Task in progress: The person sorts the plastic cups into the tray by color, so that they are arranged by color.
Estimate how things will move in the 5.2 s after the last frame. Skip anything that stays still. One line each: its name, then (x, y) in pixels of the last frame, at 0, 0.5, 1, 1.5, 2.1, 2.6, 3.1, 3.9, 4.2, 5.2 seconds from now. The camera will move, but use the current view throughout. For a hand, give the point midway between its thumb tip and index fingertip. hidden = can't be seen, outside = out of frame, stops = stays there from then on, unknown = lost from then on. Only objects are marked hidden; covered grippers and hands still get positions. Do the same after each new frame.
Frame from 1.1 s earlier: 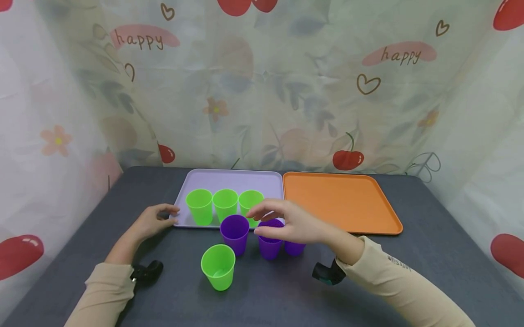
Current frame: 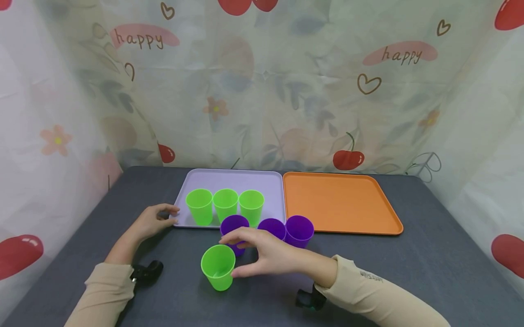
green plastic cup: (219, 267) (219, 267) (219, 268) (220, 265) (229, 256) (238, 245) (250, 231) (271, 212) (280, 203) (292, 193)
right hand: (228, 256) (223, 261) (220, 259) (221, 257) (232, 245) (243, 234) (256, 219) (277, 202) (286, 194) (298, 185)

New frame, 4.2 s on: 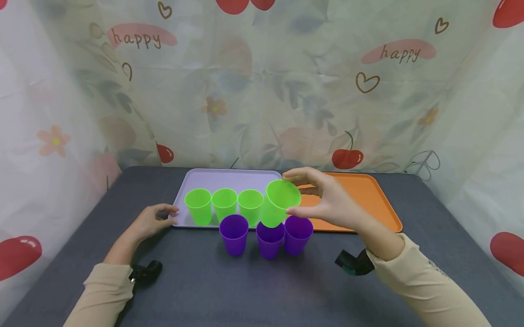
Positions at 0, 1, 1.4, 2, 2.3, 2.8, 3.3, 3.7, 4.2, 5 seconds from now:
green plastic cup: (279, 203) (291, 192) (292, 192) (289, 195) (285, 197) (280, 202) (277, 205) stops
right hand: (285, 194) (297, 184) (297, 184) (294, 185) (290, 188) (284, 192) (280, 195) (278, 197) (278, 197) (306, 185)

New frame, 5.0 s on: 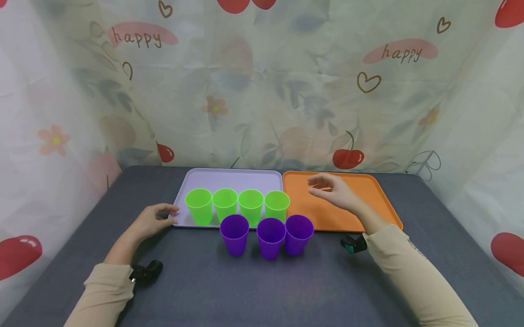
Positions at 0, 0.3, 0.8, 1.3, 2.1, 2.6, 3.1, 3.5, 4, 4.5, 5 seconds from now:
purple plastic cup: (235, 235) (235, 235) (235, 235) (235, 235) (235, 235) (235, 235) (235, 235) (235, 235) (232, 232) (231, 223) (232, 208)
left hand: (182, 214) (182, 214) (182, 213) (182, 214) (177, 189) (227, 212) (241, 224) (240, 224) (237, 221) (236, 215) (237, 202)
right hand: (307, 185) (338, 190) (376, 206) (385, 216) stops

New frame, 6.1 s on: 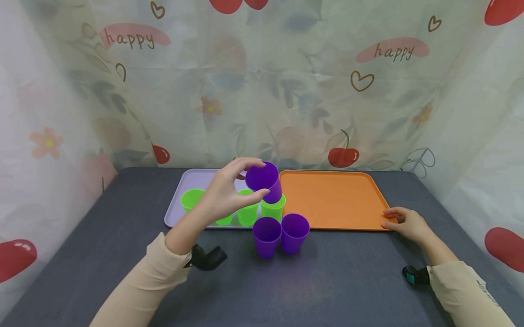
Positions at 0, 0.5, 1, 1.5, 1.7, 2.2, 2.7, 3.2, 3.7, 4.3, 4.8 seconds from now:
purple plastic cup: (265, 182) (283, 182) (294, 185) (297, 196) (297, 199) (300, 203) stops
left hand: (266, 179) (282, 179) (295, 182) (300, 192) (300, 195) (301, 200) (302, 200) (303, 199) (299, 193) (279, 210) (268, 223)

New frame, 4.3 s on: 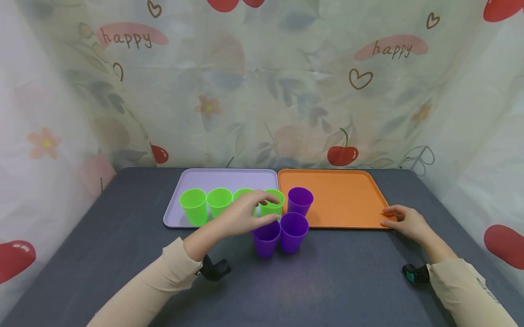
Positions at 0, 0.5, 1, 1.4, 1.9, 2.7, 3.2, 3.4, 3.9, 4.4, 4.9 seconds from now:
purple plastic cup: (266, 238) (266, 238) (266, 236) (266, 236) (265, 235) (263, 229) (264, 224) (267, 220) (278, 214) (288, 207) (300, 202)
left hand: (278, 209) (267, 222) (266, 226) (268, 226) (266, 225) (264, 220) (265, 216) (269, 213) (281, 209) (290, 202) (302, 196)

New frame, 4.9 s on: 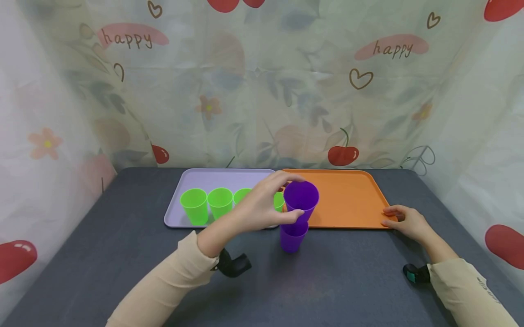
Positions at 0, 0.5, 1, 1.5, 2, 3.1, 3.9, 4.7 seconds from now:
purple plastic cup: (300, 202) (314, 199) (327, 199) (333, 202) (330, 204) (327, 207) stops
left hand: (302, 196) (314, 194) (325, 194) (332, 196) (329, 198) (327, 200) (327, 197) (312, 208)

